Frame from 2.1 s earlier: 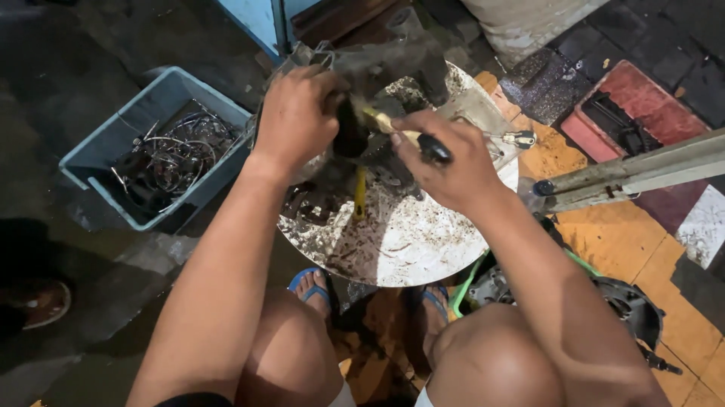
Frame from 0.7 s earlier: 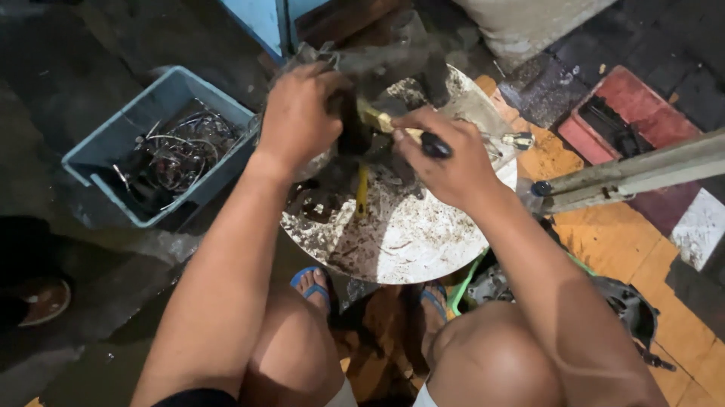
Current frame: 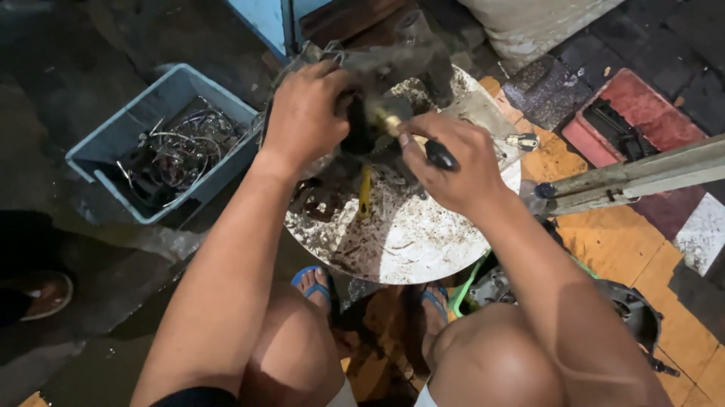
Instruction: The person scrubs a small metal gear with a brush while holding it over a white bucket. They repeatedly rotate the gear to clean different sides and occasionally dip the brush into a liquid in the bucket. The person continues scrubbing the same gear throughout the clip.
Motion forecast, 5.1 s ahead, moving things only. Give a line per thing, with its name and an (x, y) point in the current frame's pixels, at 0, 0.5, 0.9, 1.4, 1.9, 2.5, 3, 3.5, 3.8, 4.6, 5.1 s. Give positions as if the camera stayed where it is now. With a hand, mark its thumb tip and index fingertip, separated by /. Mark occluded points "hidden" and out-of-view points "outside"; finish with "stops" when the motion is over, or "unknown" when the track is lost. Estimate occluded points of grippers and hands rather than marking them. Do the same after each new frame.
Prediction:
paintbrush with black-tipped wooden handle: (410, 135) (421, 131) (420, 137) (440, 116) (418, 128) (415, 135) (399, 129) (419, 102) (389, 88) (388, 76) (418, 121)
left hand: (340, 97)/(353, 87) (345, 95)/(350, 90) (332, 98)/(343, 96) (337, 98)/(350, 94) (339, 98)/(348, 95) (335, 102)/(348, 93) (329, 99)/(342, 84) (328, 100)/(344, 89) (306, 94)/(327, 75) (307, 97)/(329, 75) (323, 115)/(352, 90)
right hand: (407, 139)/(405, 134) (410, 136)/(411, 133) (417, 137)/(413, 126) (429, 124)/(426, 116) (413, 131)/(408, 123) (404, 134)/(402, 131) (396, 138)/(389, 124) (417, 106)/(416, 95) (382, 86)/(381, 87) (379, 77)/(383, 83) (411, 120)/(410, 121)

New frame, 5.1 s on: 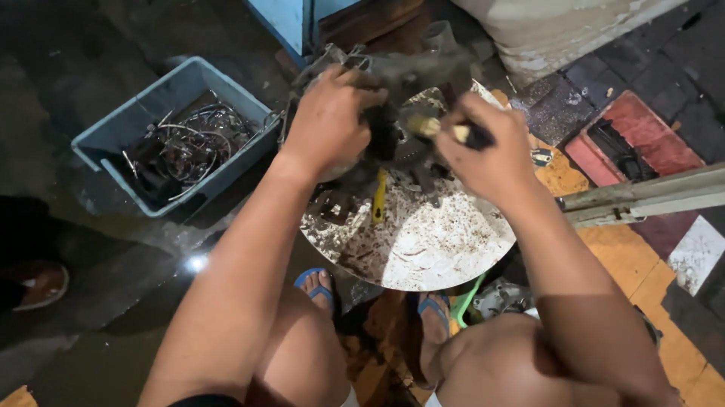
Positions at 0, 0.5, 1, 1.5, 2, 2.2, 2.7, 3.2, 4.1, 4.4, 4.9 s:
paintbrush with black-tipped wooden handle: (449, 131) (448, 128) (462, 124) (452, 139) (430, 145) (435, 140) (430, 134) (432, 128) (480, 167) (440, 223) (436, 212)
left hand: (352, 119)/(381, 96) (352, 110)/(374, 90) (354, 110)/(378, 85) (354, 108)/(377, 94) (363, 108)/(383, 84) (377, 104)/(378, 94) (380, 100)/(384, 92) (375, 103)/(375, 95) (386, 124)/(407, 122) (446, 209)/(442, 209) (475, 257)/(502, 243)
right hand: (441, 130)/(442, 130) (445, 128)/(447, 133) (458, 126)/(456, 130) (448, 139)/(451, 145) (433, 147)/(430, 142) (433, 147)/(431, 145) (413, 149)/(411, 142) (423, 134)/(420, 133) (478, 190)/(470, 174) (453, 248)/(451, 238) (533, 234)/(569, 206)

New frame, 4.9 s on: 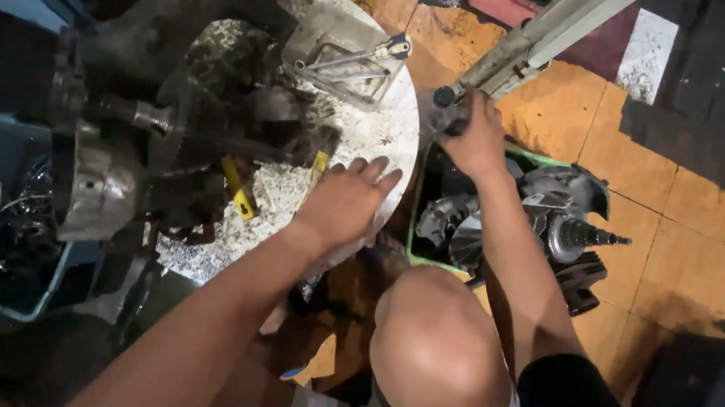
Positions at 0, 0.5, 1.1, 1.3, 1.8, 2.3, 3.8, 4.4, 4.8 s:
clear plastic bottle with dark cap: (443, 116) (459, 100) (271, 75) (172, 74) outside outside (416, 92) (483, 87) (443, 109)
metal gear on a shaft: (181, 124) (181, 124) (181, 124) (181, 124) (191, 123) (197, 127) (181, 126) stops
left hand: (369, 208)/(394, 177) (378, 173)/(399, 142) (357, 141)/(286, 45) (267, 148)/(252, 103) (124, 135)/(137, 134) (130, 139)/(130, 122) (348, 180)/(381, 91) (415, 144)/(453, 86) (261, 106)/(295, 39)
right hand: (437, 140)/(464, 90) (445, 113)/(499, 79) (310, 138)/outside (259, 150)/outside (263, 44)/(158, 21) (193, 63)/(135, 59) (413, 88)/outside (462, 95)/(522, 60) (435, 133)/(464, 86)

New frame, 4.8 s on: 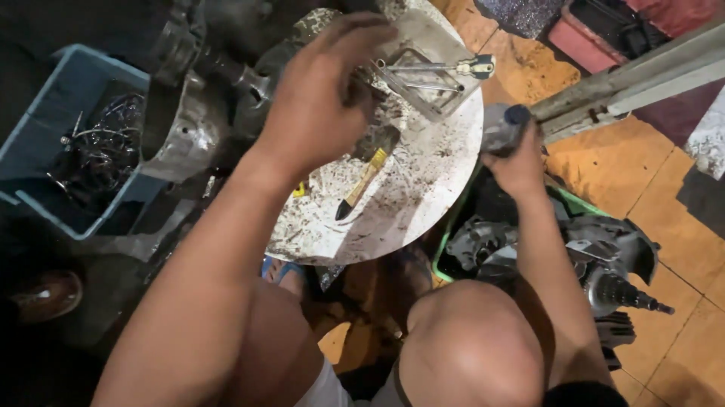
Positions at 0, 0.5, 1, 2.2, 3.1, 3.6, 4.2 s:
paintbrush with black-tipped wooden handle: (366, 176) (370, 170) (308, 46) (260, 105) (212, 4) outside (261, 13)
clear plastic bottle with dark cap: (502, 131) (479, 135) stops
metal gear on a shaft: (266, 90) (272, 91) (292, 79) (293, 82) (288, 84) (275, 88) (277, 83)
left hand: (347, 88)/(396, 32) (205, 64)/(201, 12) (208, 68)/(225, 57) (211, 74)/(224, 62) (201, 79)/(203, 68) (182, 85)/outside (199, 92)/(192, 13)
right hand: (487, 153)/(528, 113) (386, 181)/(378, 187) (300, 64)/(301, 52) (261, 115)/(259, 111) outside/(217, 9) (201, 2)/(198, 6) (258, 23)/(257, 21)

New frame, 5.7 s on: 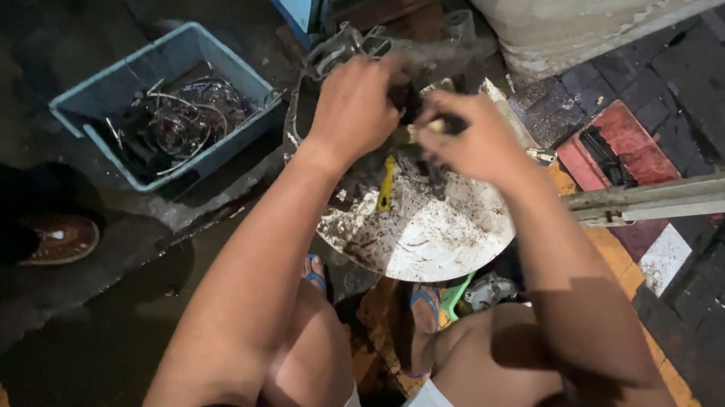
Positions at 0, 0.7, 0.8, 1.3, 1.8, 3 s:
paintbrush with black-tipped wooden handle: (434, 127) (478, 119) (509, 109) (477, 193) (463, 207) (463, 207)
metal gear on a shaft: (415, 119) (427, 122) stops
left hand: (376, 98)/(408, 75) (414, 90)/(412, 75) (418, 89)/(412, 76) (431, 73)/(406, 88) (382, 96)/(392, 93) (400, 79)/(397, 102)
right hand: (422, 132)/(419, 133) (471, 116)/(474, 124) (491, 113)/(492, 116) (467, 199)/(469, 192) (447, 174)/(462, 139) (439, 166)/(435, 150)

